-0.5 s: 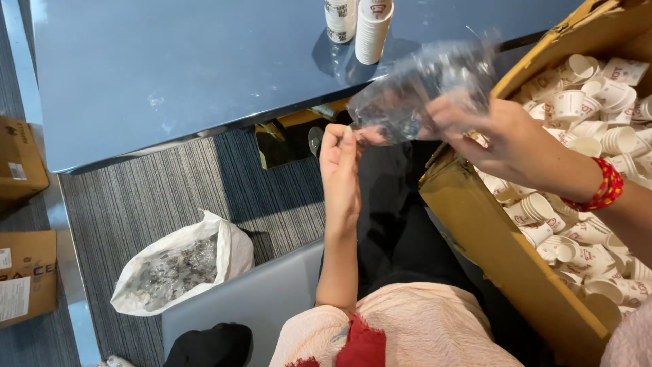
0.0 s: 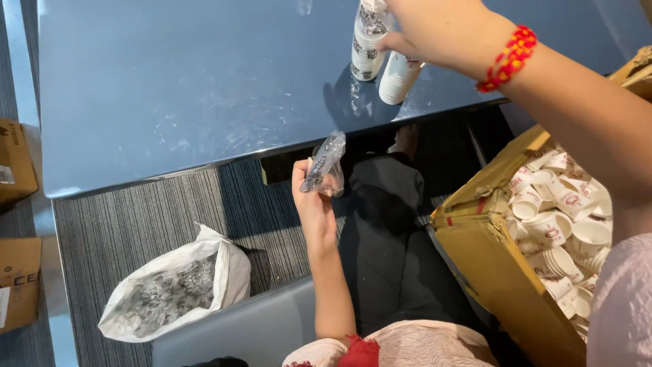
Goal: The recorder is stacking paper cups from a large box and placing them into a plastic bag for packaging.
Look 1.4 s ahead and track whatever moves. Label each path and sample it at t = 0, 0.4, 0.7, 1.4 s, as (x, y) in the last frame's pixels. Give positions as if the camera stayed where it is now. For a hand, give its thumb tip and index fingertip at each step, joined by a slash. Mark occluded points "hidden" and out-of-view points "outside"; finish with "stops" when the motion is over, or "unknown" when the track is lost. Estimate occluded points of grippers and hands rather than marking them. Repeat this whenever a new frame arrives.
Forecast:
clear plastic bag: (325, 165) (319, 162) (303, 183) (415, 97)
left hand: (314, 165)/(317, 169) (314, 164)/(316, 164) (333, 177)/(340, 179) (389, 111)/(386, 112)
right hand: (380, 34)/(386, 3) (351, 22)/(359, 8) (369, 133)/(362, 111) (443, 104)/(438, 113)

